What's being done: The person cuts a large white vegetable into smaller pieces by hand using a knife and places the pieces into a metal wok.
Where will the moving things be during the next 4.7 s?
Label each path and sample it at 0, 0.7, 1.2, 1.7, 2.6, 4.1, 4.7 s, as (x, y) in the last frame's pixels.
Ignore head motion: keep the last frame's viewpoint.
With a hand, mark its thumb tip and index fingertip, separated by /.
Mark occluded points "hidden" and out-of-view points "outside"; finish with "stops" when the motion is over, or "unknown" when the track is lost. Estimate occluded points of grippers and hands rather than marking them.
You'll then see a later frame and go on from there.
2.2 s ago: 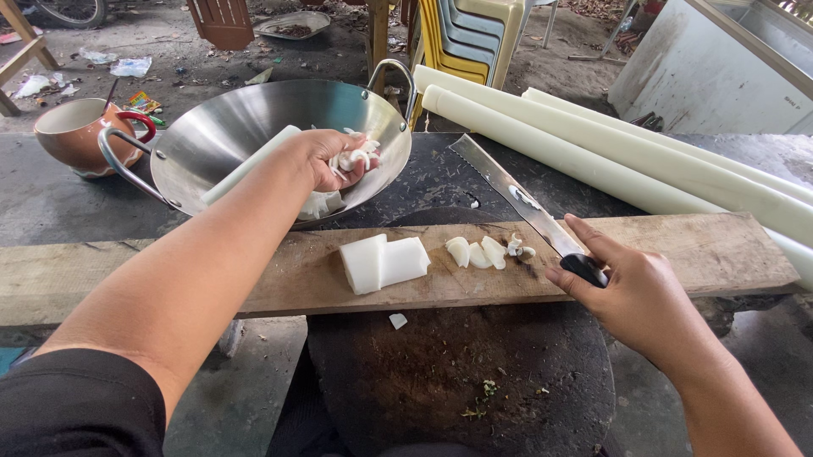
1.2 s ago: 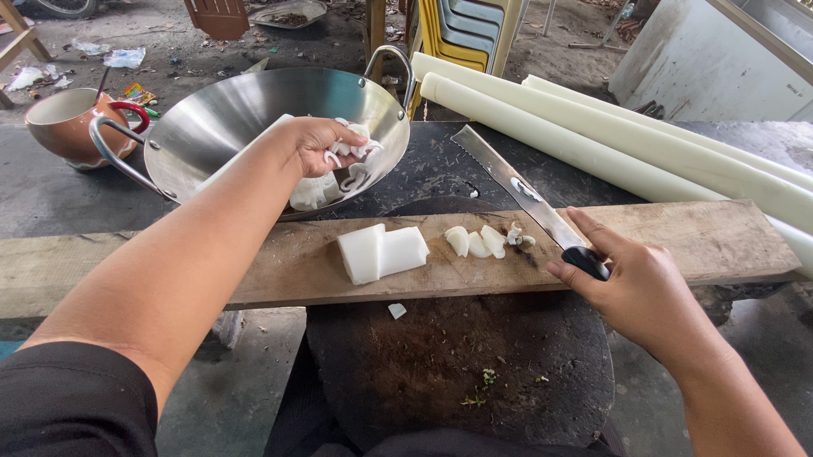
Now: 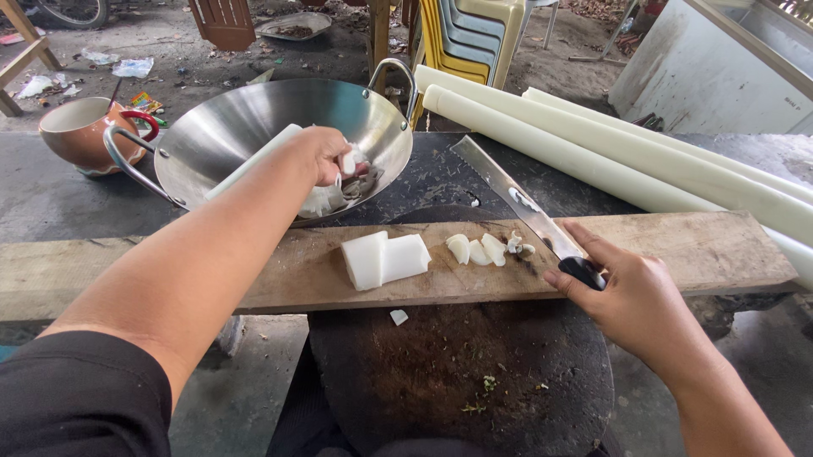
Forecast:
black-handled cleaver: (537, 218) (539, 222) (537, 221) (535, 225) (538, 243) (504, 239) (566, 219)
handful of thin white vegetable slices: (348, 164) (348, 154) (353, 151) (358, 177) stops
left hand: (348, 144)/(355, 148) (356, 143)/(356, 146) (352, 144)/(353, 139) (356, 151)/(358, 140) (499, 222)/(524, 199) (484, 199)/(485, 195) (345, 151)/(345, 146)
right hand: (544, 277)/(569, 223) (546, 278)/(569, 225) (545, 278)/(569, 225) (544, 283)/(568, 222) (540, 286)/(545, 215) (537, 297)/(532, 226) (582, 283)/(602, 222)

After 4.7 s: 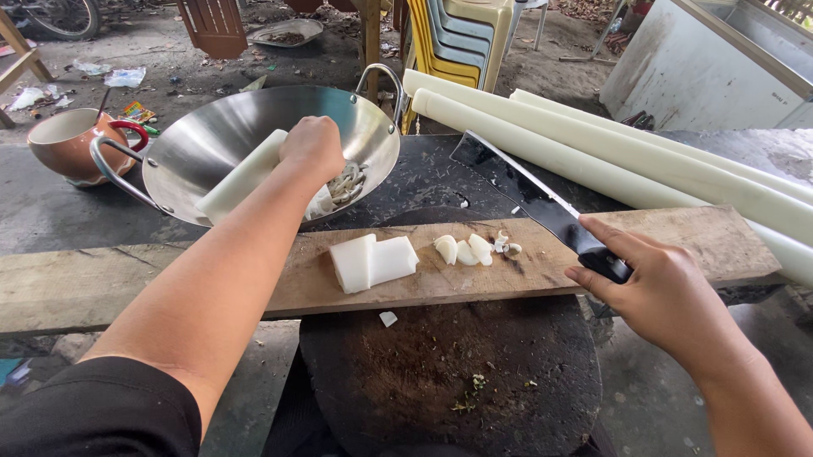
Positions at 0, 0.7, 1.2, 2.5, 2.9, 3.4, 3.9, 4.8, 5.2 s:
black-handled cleaver: (549, 213) (602, 281) (530, 295) (394, 149) (392, 146) (391, 143) (392, 130) (504, 200) (514, 252)
small bunch of white vegetable pieces: (469, 250) (480, 251) (486, 248) (366, 117) (362, 119) (353, 169) stops
white vegetable chunk: (373, 261) (373, 261) (373, 261) (373, 261) (373, 261) (373, 261) (373, 261) (400, 255) (468, 243)
left hand: (332, 152)/(332, 147) (466, 289)/(474, 230) (479, 276)/(482, 226) (369, 118)/(366, 121) (350, 98)/(363, 116) (351, 123)/(360, 117) (373, 98)/(365, 92) (415, 280)/(413, 234) (472, 256)/(465, 234)
right hand: (566, 275)/(585, 215) (641, 282)/(606, 270) (552, 295)/(533, 260) (389, 146)/(389, 118) (385, 142)/(385, 115) (385, 140)/(389, 112) (388, 126)/(389, 99) (498, 223)/(513, 163) (512, 290)/(518, 222)

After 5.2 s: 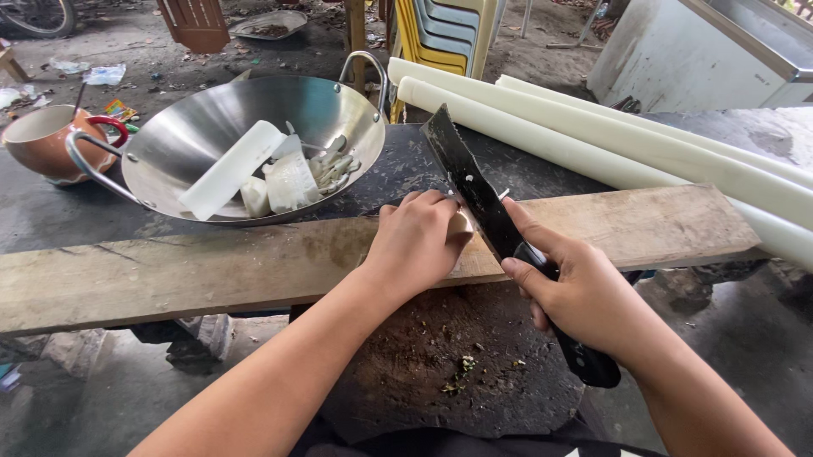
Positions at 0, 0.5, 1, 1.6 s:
black-handled cleaver: (503, 232) (509, 242) (511, 248) (510, 249)
white vegetable chunk: (457, 225) (473, 232) stops
left hand: (462, 238)/(455, 216) (465, 219)/(466, 217) stops
right hand: (501, 269)/(507, 203) (511, 282)/(510, 217) (510, 284)/(509, 221) (510, 287)/(509, 226)

